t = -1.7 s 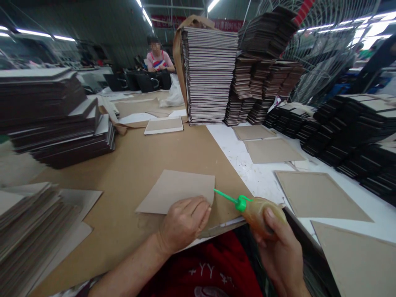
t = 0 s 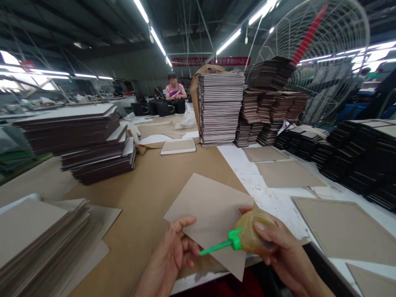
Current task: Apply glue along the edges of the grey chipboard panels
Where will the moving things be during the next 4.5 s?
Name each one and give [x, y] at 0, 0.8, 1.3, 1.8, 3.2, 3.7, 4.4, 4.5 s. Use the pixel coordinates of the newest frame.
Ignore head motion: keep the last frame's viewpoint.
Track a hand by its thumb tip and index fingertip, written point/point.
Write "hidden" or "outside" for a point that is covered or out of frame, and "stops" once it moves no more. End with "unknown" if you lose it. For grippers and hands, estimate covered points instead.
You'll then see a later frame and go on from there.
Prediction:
glue bottle with green nozzle: [255, 233] [267, 217] [213, 198] [199, 221] [209, 192] [208, 195] [216, 187] [220, 178]
grey chipboard panel: [209, 216] [191, 196] [202, 203] [199, 197] [201, 209] [199, 207] [203, 209] [203, 209]
left hand: [174, 224]/[188, 222] [181, 207]/[185, 203] [193, 211]/[195, 199] [191, 211]/[195, 206] [191, 213]/[195, 209] [191, 213]/[195, 210] stops
right hand: [257, 222]/[245, 210] [262, 212]/[254, 200] [211, 204]/[217, 182] [202, 224]/[196, 201] [208, 203]/[204, 182] [211, 202]/[204, 180] [217, 188]/[216, 165] [217, 188]/[216, 165]

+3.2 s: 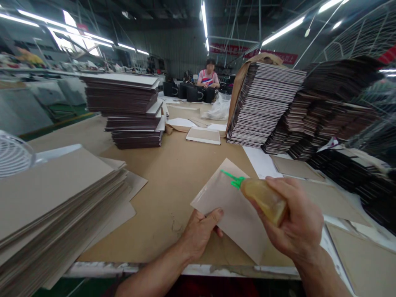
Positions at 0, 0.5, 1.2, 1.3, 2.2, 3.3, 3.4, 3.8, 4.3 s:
glue bottle with green nozzle: [262, 198] [260, 200] [272, 194] [281, 187] [288, 194] [313, 195] [304, 186] [317, 199] [327, 207]
grey chipboard panel: [232, 208] [231, 206] [234, 209] [235, 208] [235, 209] [239, 211] [240, 212] [239, 210] [237, 208]
left hand: [222, 209]/[224, 205] [223, 209]/[224, 207] [224, 212]/[224, 210] [224, 211]/[224, 210] [223, 212]/[222, 209] [227, 216]/[225, 211] [229, 218]/[226, 213] [228, 218]/[225, 214] [228, 218]/[221, 208]
right hand: [255, 208]/[261, 186] [258, 208]/[261, 184] [269, 196]/[281, 172] [269, 195]/[282, 172] [277, 194]/[291, 172] [292, 195]/[306, 172] [292, 193]/[307, 169] [302, 203]/[315, 181] [312, 212]/[324, 191]

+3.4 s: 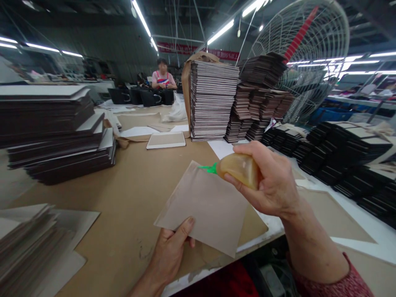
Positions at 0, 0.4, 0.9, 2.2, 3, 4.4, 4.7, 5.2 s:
glue bottle with green nozzle: [236, 169] [249, 177] [257, 181] [272, 189] [276, 191] [286, 202] [286, 202] [289, 201]
grey chipboard panel: [204, 208] [202, 207] [201, 206] [200, 203] [198, 203] [194, 202] stops
left hand: [192, 219]/[191, 214] [191, 220]/[190, 216] [191, 220]/[186, 211] [192, 219]/[183, 205] [189, 218]/[182, 212] [187, 215]/[176, 201] [187, 215]/[175, 200] [186, 215]/[176, 204]
right hand: [230, 179]/[235, 154] [239, 184]/[246, 162] [248, 190]/[254, 168] [261, 194]/[267, 174] [268, 199]/[274, 179] [276, 207]/[281, 187] [278, 207]/[282, 187] [280, 211]/[286, 190]

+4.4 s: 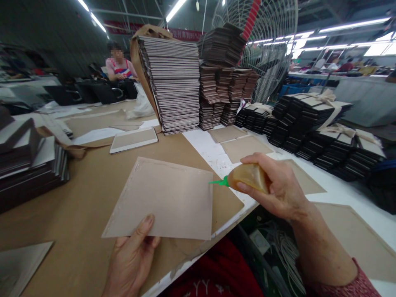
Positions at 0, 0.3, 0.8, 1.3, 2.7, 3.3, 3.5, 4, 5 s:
glue bottle with green nozzle: [247, 178] [246, 178] [249, 177] [247, 190] [241, 209] [238, 218] [239, 224] [241, 213] [245, 183]
grey chipboard panel: [164, 199] [163, 199] [164, 197] [163, 199] [158, 194] [156, 193] [156, 193] [157, 195] [160, 197]
left hand: [155, 215]/[143, 203] [154, 215]/[142, 203] [153, 216]/[142, 206] [151, 215]/[141, 207] [147, 213]/[138, 208] stops
right hand: [239, 185]/[242, 164] [240, 185]/[242, 164] [242, 188]/[245, 166] [241, 191]/[241, 169] [240, 222]/[234, 196] [239, 230]/[230, 203] [241, 234]/[228, 206] [239, 217]/[232, 190] [241, 195]/[240, 169]

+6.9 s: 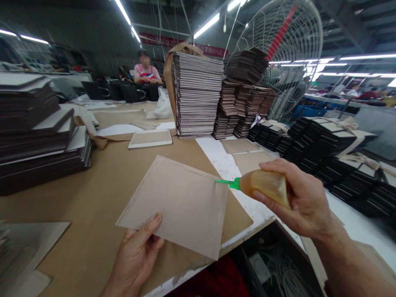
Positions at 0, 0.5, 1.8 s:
glue bottle with green nozzle: [262, 185] [243, 174] [211, 152]
grey chipboard panel: [177, 205] [188, 206] [181, 200]
left hand: [164, 216]/[156, 207] [167, 215]/[165, 212] [158, 211]/[156, 207]
right hand: [255, 192]/[260, 169] [235, 181]/[240, 154] [205, 159]/[213, 134]

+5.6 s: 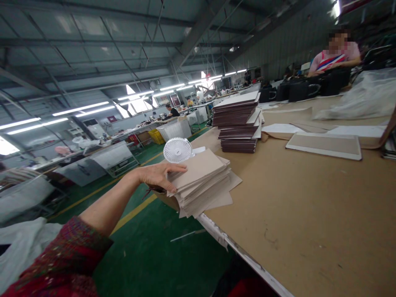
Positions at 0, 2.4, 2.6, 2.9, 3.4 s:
grey chipboard panel: [196, 167] [315, 226] [319, 235] [332, 264] [340, 264]
left hand: [175, 191]/[188, 170] [286, 191]/[303, 182] [291, 192]/[304, 187] [309, 209]/[314, 201] [286, 262]/[291, 227]

